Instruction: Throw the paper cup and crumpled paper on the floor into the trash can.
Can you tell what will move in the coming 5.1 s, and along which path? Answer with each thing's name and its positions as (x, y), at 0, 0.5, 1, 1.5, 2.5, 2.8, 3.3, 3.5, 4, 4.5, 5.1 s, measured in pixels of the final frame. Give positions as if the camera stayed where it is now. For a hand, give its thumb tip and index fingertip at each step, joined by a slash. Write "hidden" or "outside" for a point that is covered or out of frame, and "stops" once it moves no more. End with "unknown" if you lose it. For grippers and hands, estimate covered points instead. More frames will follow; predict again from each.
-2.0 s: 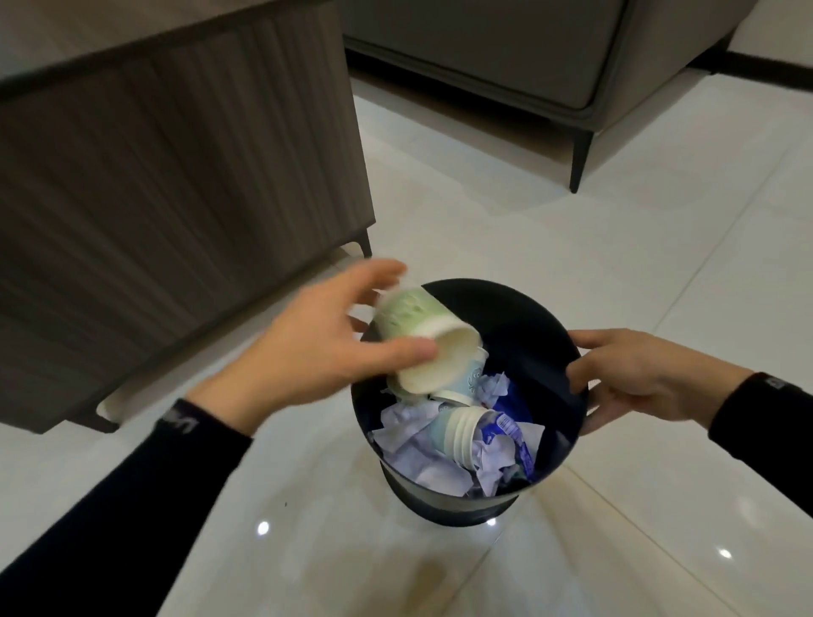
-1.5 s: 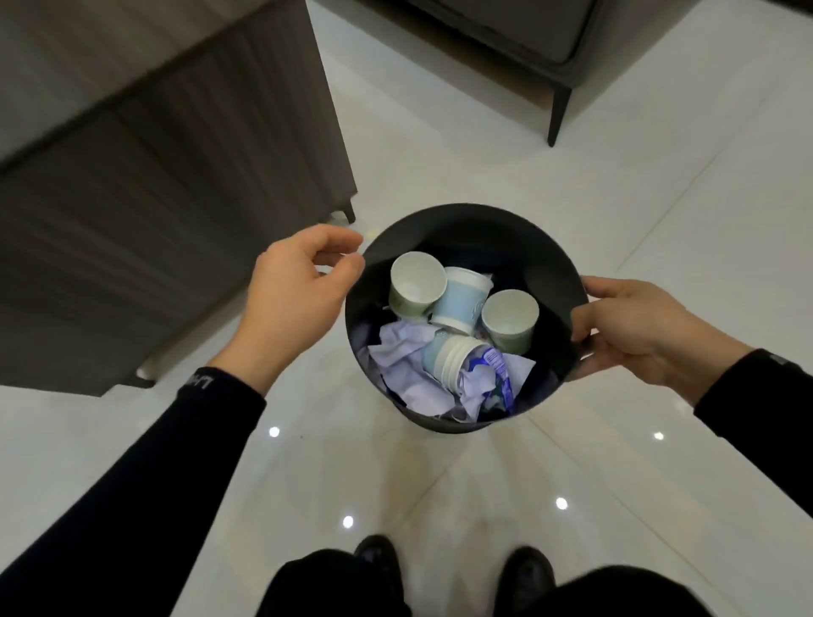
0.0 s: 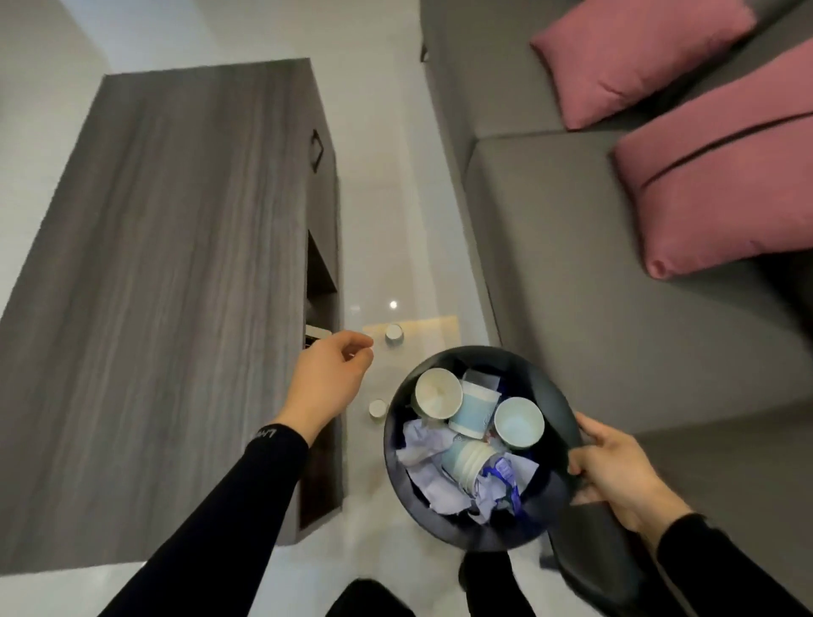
black round trash can: (483, 448) (449, 391) (441, 384) (440, 380) (440, 380) (440, 380) (443, 364) (440, 322) (427, 134) outside outside
green paper cup: (518, 422) (467, 388) (458, 382) (452, 361) hidden hidden hidden hidden hidden hidden hidden
green paper cup: (377, 410) (377, 410) (375, 390) (443, 374) (462, 373) (462, 373) (465, 368) (461, 323) (449, 135) outside outside
blue paper cup: (394, 335) (394, 335) (394, 335) (394, 335) (400, 308) (437, 367) (437, 364) (431, 323) (417, 137) outside (333, 9)
left hand: (368, 350)/(373, 342) (375, 400)/(367, 381) (380, 389)/(366, 380) (427, 364)/(420, 346) (404, 311)/(392, 298) (437, 372)/(429, 347) (405, 378)/(409, 371) (402, 339)/(406, 337) (392, 148)/(398, 146) outside (320, 4)/(321, 9)
right hand: (574, 476)/(552, 413) (486, 417)/(491, 390) (475, 408)/(472, 384) (469, 363)/(465, 349) (452, 384)/(446, 372) (468, 380)/(461, 374) (458, 381)/(450, 375) (458, 323)/(446, 318) (430, 102)/(421, 105) outside outside

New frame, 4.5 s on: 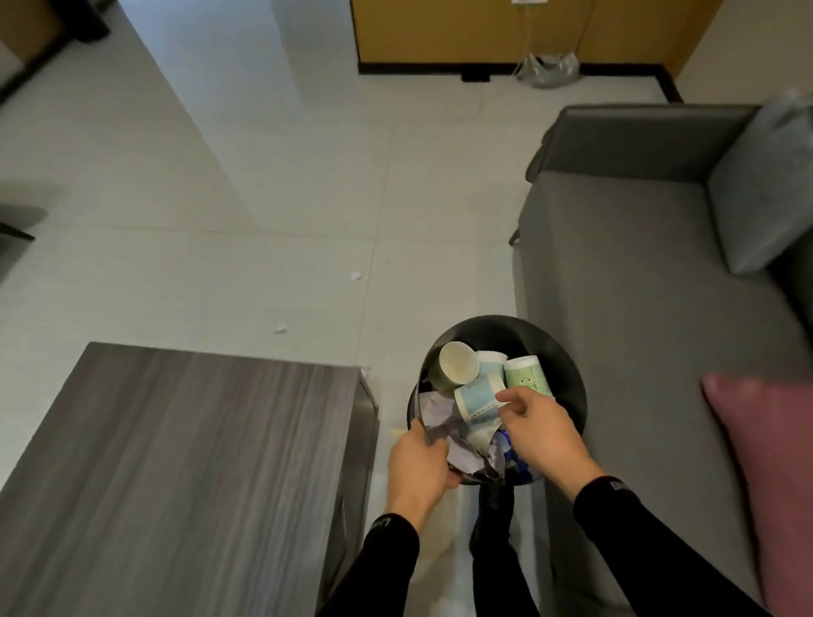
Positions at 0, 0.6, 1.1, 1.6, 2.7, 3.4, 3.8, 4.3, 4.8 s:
black round trash can: (498, 399) (417, 248) (391, 265) stops
green paper cup: (527, 377) (430, 232) (399, 254) stops
blue paper cup: (480, 398) (411, 257) (390, 275) (396, 278) stops
crumpled white paper: (365, 373) (365, 373) (365, 373) (362, 373) (414, 276) stops
crumpled white paper: (280, 329) (280, 329) (280, 329) (280, 329) (280, 329) (297, 316) (370, 227) hidden hidden
crumpled white paper: (356, 275) (356, 275) (356, 275) (356, 275) (356, 275) (356, 275) (356, 275) (356, 275) (353, 237)
left hand: (441, 435)/(446, 427) (392, 274)/(392, 271) (373, 289)/(369, 285) (352, 345)/(346, 351) (307, 283)/(302, 284) (299, 310)/(300, 313) (375, 232)/(380, 232) (356, 273)/(353, 261) (354, 229)/(355, 228)
right hand: (509, 404)/(494, 390) (408, 226)/(402, 229) (391, 252)/(385, 256) (388, 276)/(377, 276) (389, 247)/(382, 249) (388, 261)/(376, 260) (394, 240)/(388, 239) (397, 253)/(389, 252) (400, 246)/(393, 240)

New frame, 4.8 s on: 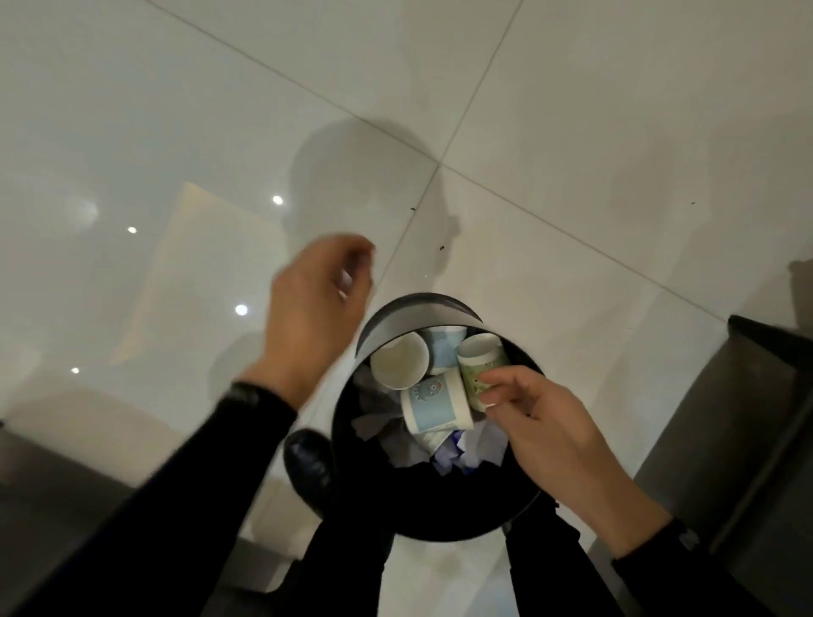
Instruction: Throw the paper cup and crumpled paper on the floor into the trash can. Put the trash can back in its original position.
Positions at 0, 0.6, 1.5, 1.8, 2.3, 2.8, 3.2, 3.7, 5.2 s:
black round trash can: (440, 420) (448, 414) hidden hidden hidden hidden hidden hidden outside
green paper cup: (483, 365) (490, 364) hidden hidden hidden hidden hidden hidden outside
blue paper cup: (436, 403) (438, 395) hidden hidden hidden hidden hidden hidden outside
left hand: (361, 258)/(367, 247) (338, 452)/(357, 437) unknown
right hand: (489, 400)/(474, 391) (510, 469)/(482, 449) unknown

